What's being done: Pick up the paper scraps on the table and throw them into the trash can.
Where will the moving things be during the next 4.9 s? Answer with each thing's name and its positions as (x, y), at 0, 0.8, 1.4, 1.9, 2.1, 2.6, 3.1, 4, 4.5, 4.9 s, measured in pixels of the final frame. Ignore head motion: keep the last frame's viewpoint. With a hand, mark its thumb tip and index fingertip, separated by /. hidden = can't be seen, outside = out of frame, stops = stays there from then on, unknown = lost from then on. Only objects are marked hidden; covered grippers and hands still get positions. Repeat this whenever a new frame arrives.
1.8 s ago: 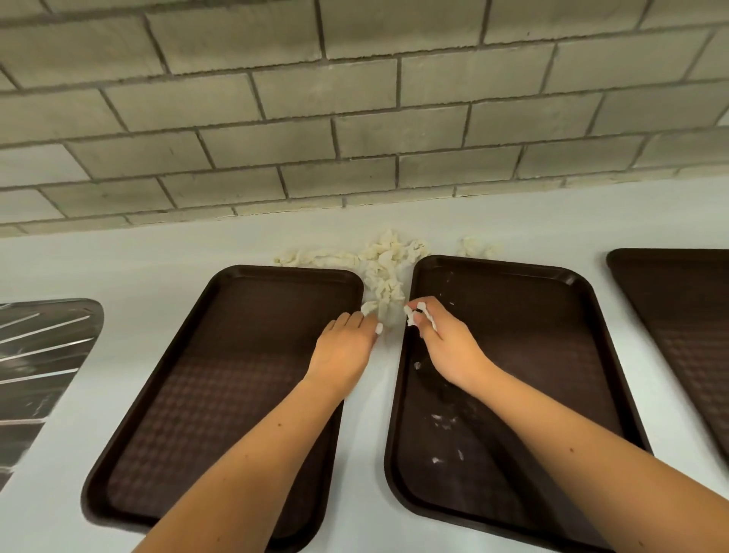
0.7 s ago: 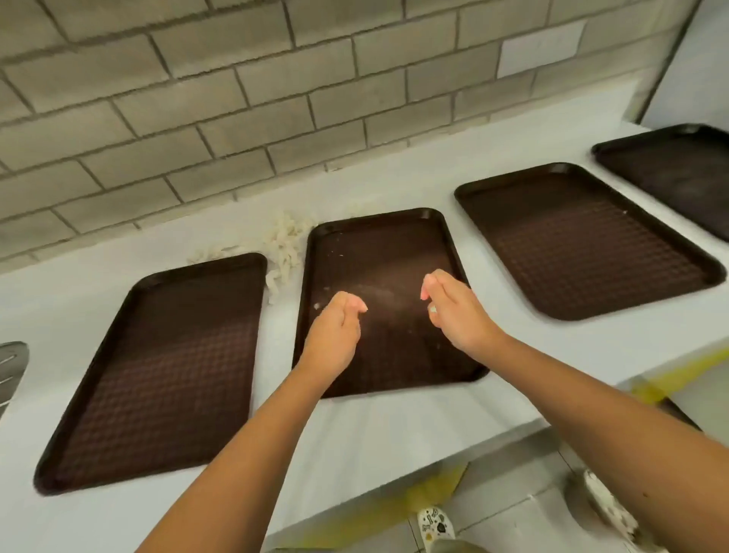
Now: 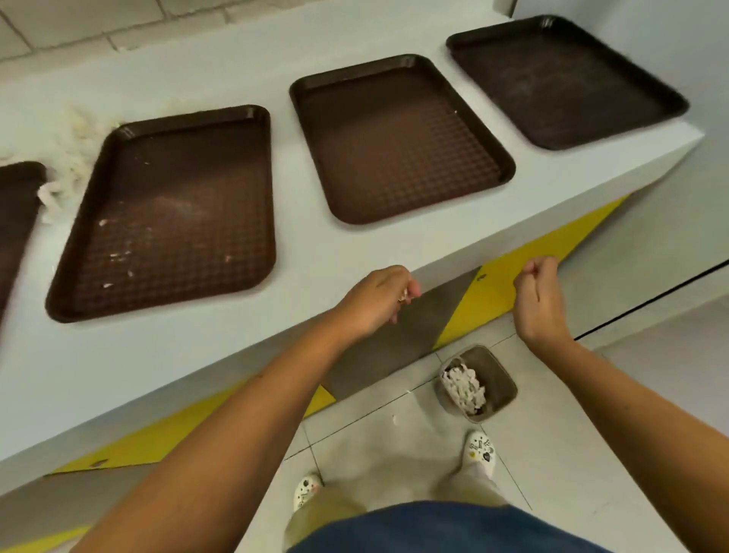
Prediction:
small bunch of white paper scraps: (404, 296) (498, 327) hidden hidden hidden hidden hidden hidden hidden hidden
curled white paper scrap: (49, 196) (49, 196) (49, 196) (49, 196) (49, 196) (49, 196) (49, 196) (51, 197) outside outside
left hand: (401, 275)/(415, 296) (503, 321)/(492, 320) (510, 321)/(515, 322) (427, 301)/(432, 304) (318, 327)/(328, 327) outside/(11, 349) outside (48, 195)/(60, 186) (4, 197)/outside outside
right hand: (527, 275)/(524, 274) (549, 325)/(543, 309) (554, 307)/(546, 296) (469, 278)/(460, 276) (384, 284)/(372, 281) (129, 295)/(112, 277) (58, 186)/(43, 175) (76, 163)/(66, 155) (46, 180)/(50, 165) (52, 158)/(63, 169)

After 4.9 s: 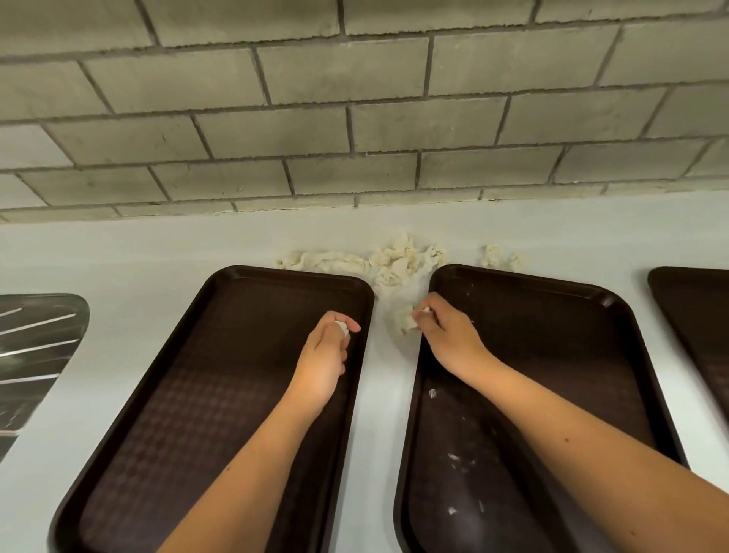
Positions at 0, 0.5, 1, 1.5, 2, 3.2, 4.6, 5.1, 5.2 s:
curled white paper scrap: (342, 328) (355, 347) (372, 371) (522, 486) outside outside hidden hidden hidden
crumpled white paper scraps: (410, 318) (440, 337) (466, 354) hidden hidden hidden hidden hidden hidden
left hand: (337, 331)/(358, 332) (358, 328)/(370, 329) (367, 356)/(387, 364) (480, 436)/(498, 508) outside outside outside (413, 463)/(420, 452) (389, 440)/(397, 430)
right hand: (415, 309)/(418, 321) (444, 322)/(439, 327) (464, 317)/(458, 338) (566, 407)/(601, 469) outside outside outside (552, 445)/(543, 429) (518, 425)/(508, 409)

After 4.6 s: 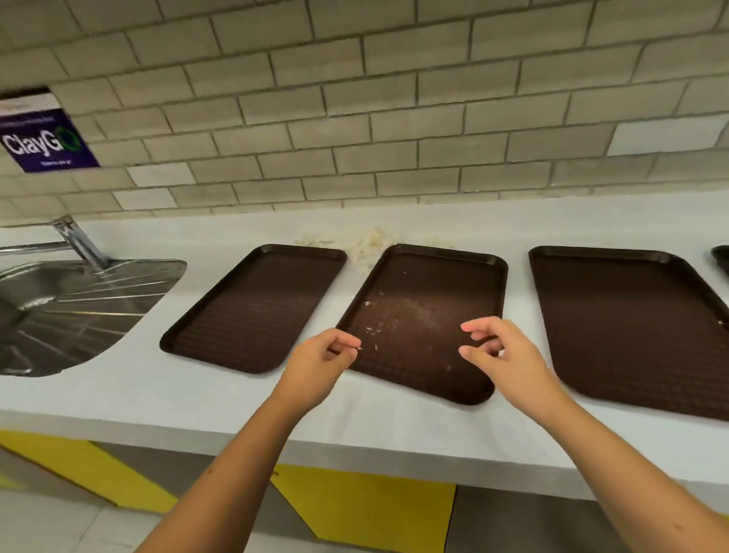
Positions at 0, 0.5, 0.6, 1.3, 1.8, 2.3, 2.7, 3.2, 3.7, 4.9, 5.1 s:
long crumpled white paper scraps: (328, 242) (328, 242) (328, 242) (328, 242) (332, 241) (333, 232) (326, 231) (355, 274) (432, 345) outside outside
small white paper scrap: (365, 269) (365, 269) (365, 269) (365, 269) (364, 262) (370, 249) hidden hidden hidden hidden hidden
left hand: (354, 349)/(361, 345) (328, 294)/(333, 291) (321, 289)/(326, 286) (328, 257)/(330, 249) (346, 247)/(333, 244) (328, 239)/(332, 231) (323, 235)/(328, 246) (343, 266)/(339, 277) (438, 325)/(441, 346) outside outside
right hand: (463, 348)/(462, 331) (396, 290)/(392, 282) (387, 288)/(383, 280) (361, 265)/(359, 263) (359, 260)/(358, 260) (365, 246)/(364, 251) (373, 239)/(369, 250) (412, 258)/(414, 277) (545, 360)/(538, 380) outside outside

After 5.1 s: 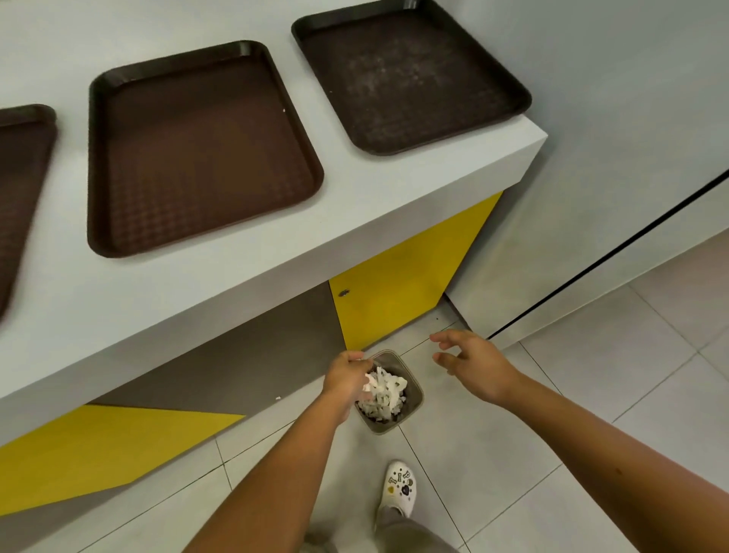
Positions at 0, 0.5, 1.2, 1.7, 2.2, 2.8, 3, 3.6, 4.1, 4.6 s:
left hand: (370, 361)/(366, 357) (291, 337)/(299, 328) outside outside outside outside outside outside outside outside
right hand: (434, 352)/(428, 337) (320, 323)/(311, 315) outside outside outside outside outside outside outside outside

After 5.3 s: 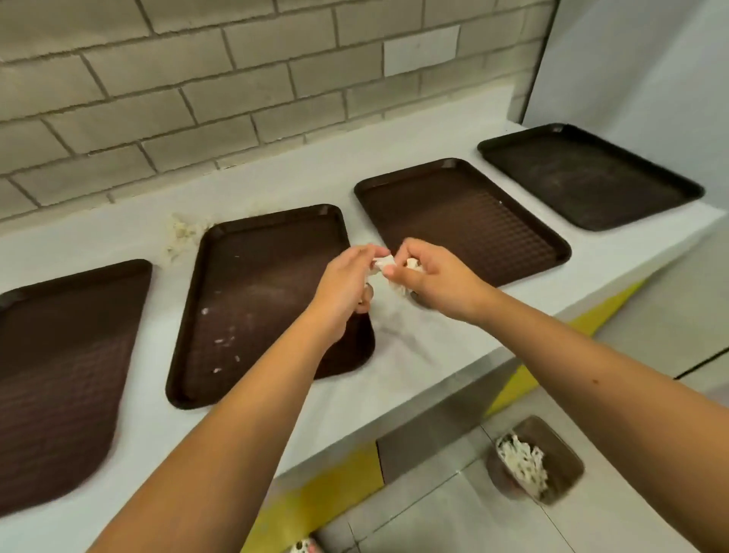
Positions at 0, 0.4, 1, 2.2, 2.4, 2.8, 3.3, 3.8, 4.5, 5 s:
crumpled white paper scrap: (374, 267) (506, 311) (579, 375) hidden hidden hidden hidden hidden hidden hidden
bunch of white paper scraps: (404, 274) (548, 299) (601, 392) hidden hidden hidden hidden hidden hidden hidden
small crumpled white paper scrap: (274, 210) (274, 210) (274, 210) (274, 210) (274, 210) (274, 210) (274, 210) (274, 210) (274, 210) (288, 204)
left hand: (372, 248)/(388, 257) (507, 288)/(514, 313) (577, 361)/(591, 371) (590, 384)/(603, 381) (566, 366)/(574, 358) (408, 335)/(417, 327) (240, 284)/(247, 280) (206, 246)/(211, 241) (235, 203)/(235, 189) (257, 214)/(257, 197)
right hand: (384, 266)/(397, 277) (550, 274)/(544, 294) (610, 395)/(601, 388) (626, 373)/(607, 361) (602, 361)/(587, 351) (477, 297)/(467, 288) (333, 240)/(321, 230) (294, 199)/(288, 202) (265, 210)/(263, 211) (282, 199)/(287, 202)

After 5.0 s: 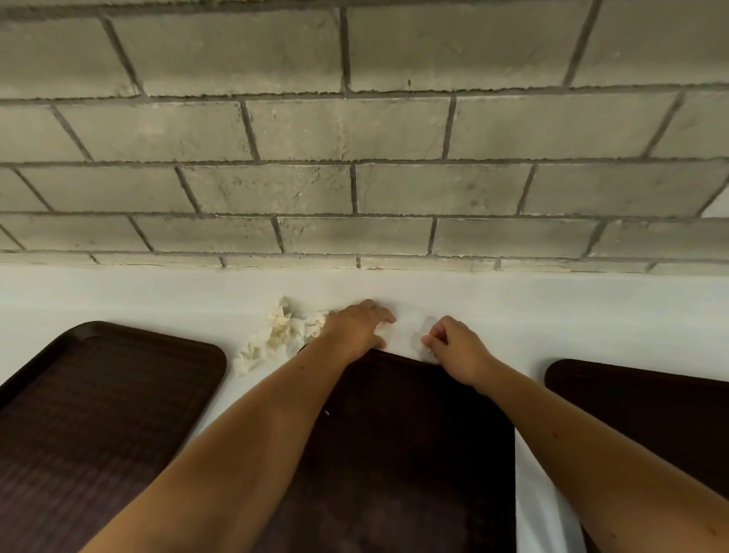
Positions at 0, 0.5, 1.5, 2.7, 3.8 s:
crumpled white paper scrap: (384, 330) (380, 310) outside outside hidden
small crumpled white paper scrap: (431, 339) (442, 327) hidden outside hidden
left hand: (384, 342)/(394, 313) (374, 309)/(376, 302) outside outside outside
right hand: (426, 335)/(432, 340) (444, 317)/(447, 326) outside outside outside

